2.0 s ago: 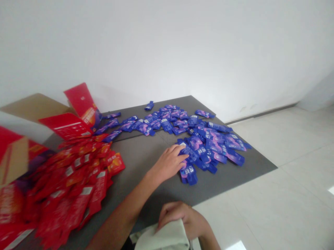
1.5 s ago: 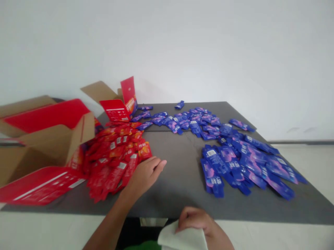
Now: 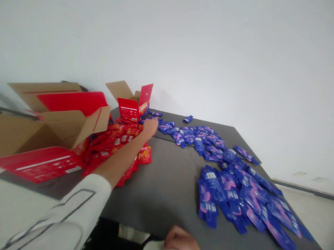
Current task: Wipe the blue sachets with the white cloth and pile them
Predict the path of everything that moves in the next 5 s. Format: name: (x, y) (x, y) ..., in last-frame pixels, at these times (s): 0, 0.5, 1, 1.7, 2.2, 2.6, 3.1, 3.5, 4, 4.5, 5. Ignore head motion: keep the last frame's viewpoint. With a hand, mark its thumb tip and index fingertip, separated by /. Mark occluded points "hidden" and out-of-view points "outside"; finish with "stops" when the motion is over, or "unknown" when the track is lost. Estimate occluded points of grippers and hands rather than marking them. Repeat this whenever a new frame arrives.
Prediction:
white cloth: hidden outside outside (140, 204) (141, 199) (140, 197) (139, 197) (143, 191) (139, 193) (148, 186) (161, 178)
blue sachet: hidden (169, 186) (158, 193) (161, 188) (161, 186) (162, 185) (162, 185) (165, 183) (163, 184) (166, 182) (149, 195)
left hand: (160, 124)/(158, 121) (166, 173)/(165, 178) (151, 187)/(154, 179) (137, 230)/(142, 219) (141, 234)/(145, 215) (143, 233)/(144, 218) (142, 233)/(144, 218) (142, 234)/(145, 218) (142, 232)/(143, 219) (142, 231)/(144, 219) (142, 231)/(146, 215)

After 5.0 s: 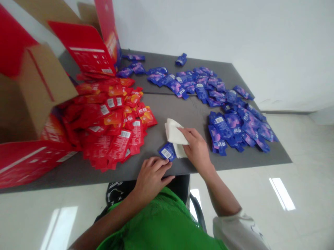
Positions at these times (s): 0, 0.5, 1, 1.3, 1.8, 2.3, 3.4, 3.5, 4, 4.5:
white cloth: (176, 135) (180, 133) (177, 135) (159, 155) (197, 143) (205, 172) (210, 188) (209, 187) (208, 186) (205, 180)
blue sachet: (169, 151) (170, 150) (170, 150) (178, 141) (173, 147) (172, 145) (215, 116) (215, 113) stops
left hand: (172, 175)/(171, 165) (172, 175)/(171, 164) (171, 175)/(171, 164) (170, 174)/(169, 167) (175, 160)/(173, 151) (179, 146)/(176, 143) (221, 128)/(226, 124) (221, 130)/(224, 125) (204, 111)/(198, 116) (185, 94)/(185, 87)
right hand: (184, 143)/(175, 130) (187, 140)/(178, 128) (186, 140)/(177, 130) (174, 155)/(162, 145) (202, 148)/(199, 135) (208, 172)/(200, 166) (217, 187)/(201, 179) (215, 186)/(201, 179) (209, 184)/(200, 181) (212, 188)/(197, 179)

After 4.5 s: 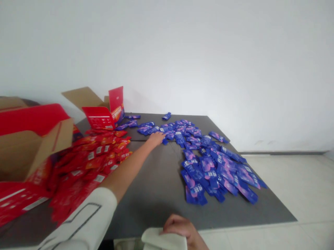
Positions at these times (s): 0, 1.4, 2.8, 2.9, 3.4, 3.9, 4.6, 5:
white cloth: (164, 240) (168, 249) (128, 208) (126, 216) (131, 207) (133, 206) (146, 179) (138, 195)
blue sachet: (164, 138) (148, 186) (148, 185) (147, 188) (148, 184) (148, 183) (138, 205) (137, 214)
left hand: (165, 140)/(165, 135) (150, 175)/(146, 185) (129, 238)/(136, 233) (129, 238)/(135, 235) (130, 239)/(136, 232) (129, 239)/(135, 232) (129, 238)/(137, 227) (129, 237)/(136, 229)
right hand: outside/(158, 241) outside/(161, 246) (144, 205)/(132, 193) (141, 208)/(130, 199) (144, 202)/(134, 193) (144, 205)/(135, 194) (155, 185)/(145, 174) (148, 196)/(139, 186)

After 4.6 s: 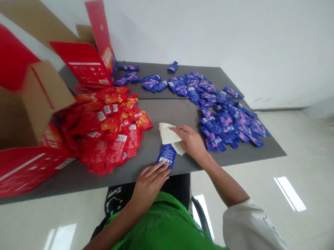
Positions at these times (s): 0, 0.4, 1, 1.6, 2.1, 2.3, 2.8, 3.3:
white cloth: (170, 135) (164, 148) (164, 151) (163, 155) (190, 150) (196, 165) (207, 181) (207, 183)
blue sachet: (166, 156) (167, 162) (169, 164) (171, 139) (169, 152) (168, 151) (176, 145) (226, 113)
left hand: (167, 177)/(171, 170) (166, 177)/(170, 171) (166, 176)/(170, 171) (166, 176)/(169, 172) (169, 160)/(166, 149) (170, 153)/(166, 140) (183, 141)/(173, 148) (232, 115)/(232, 115)
right hand: (180, 140)/(169, 131) (174, 149)/(164, 141) (173, 151)/(163, 144) (172, 155)/(161, 147) (196, 153)/(190, 141) (200, 163)/(194, 154) (207, 178)/(197, 173) (209, 182)/(199, 176)

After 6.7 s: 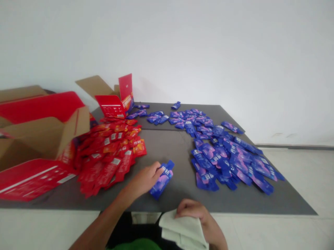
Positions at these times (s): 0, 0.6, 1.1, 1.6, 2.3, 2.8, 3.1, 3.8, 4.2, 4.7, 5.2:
white cloth: (183, 230) (179, 200) (148, 187) (154, 176) (146, 183) (139, 193) (158, 165) (148, 181) (145, 185) stops
blue sachet: (162, 179) (154, 181) (160, 168) (148, 188) (160, 167) (158, 172) (149, 184) (160, 167) stops
left hand: (162, 168)/(160, 174) (149, 203)/(155, 190) (147, 212)/(151, 202) stops
right hand: (180, 228)/(173, 223) (179, 198)/(175, 193) (158, 184)/(150, 174) (164, 179)/(155, 169) (159, 184)/(148, 172) (157, 186)/(144, 176) (166, 173)/(156, 162) (161, 181)/(151, 171) (158, 183)/(148, 174) stops

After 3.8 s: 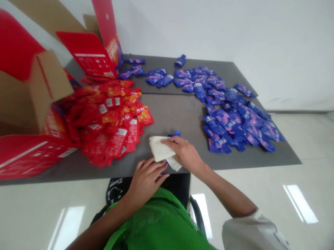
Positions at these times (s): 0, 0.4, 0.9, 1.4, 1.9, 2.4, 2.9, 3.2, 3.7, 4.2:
white cloth: (162, 149) (160, 153) (161, 151) (161, 152) (158, 156) (157, 158) (157, 158) (173, 131) (173, 130) (192, 161)
blue sachet: (175, 135) (174, 136) (174, 135) (174, 136) (173, 139) (172, 140) (172, 140) (167, 149) stops
left hand: (167, 173)/(167, 167) (166, 174)/(167, 168) (166, 173)/(167, 167) (166, 173)/(167, 167) (166, 173)/(166, 167) (166, 174)/(166, 168) (166, 174)/(165, 168) (167, 173)/(168, 166) (167, 173)/(168, 166) (167, 150)/(164, 136)
right hand: (175, 148)/(163, 140) (173, 150)/(161, 142) (173, 148)/(162, 141) (171, 148)/(161, 141) (167, 153)/(158, 147) (168, 153)/(158, 148) (168, 154)/(158, 148) (180, 135)/(171, 126) (182, 134)/(172, 126) (196, 160)/(191, 150)

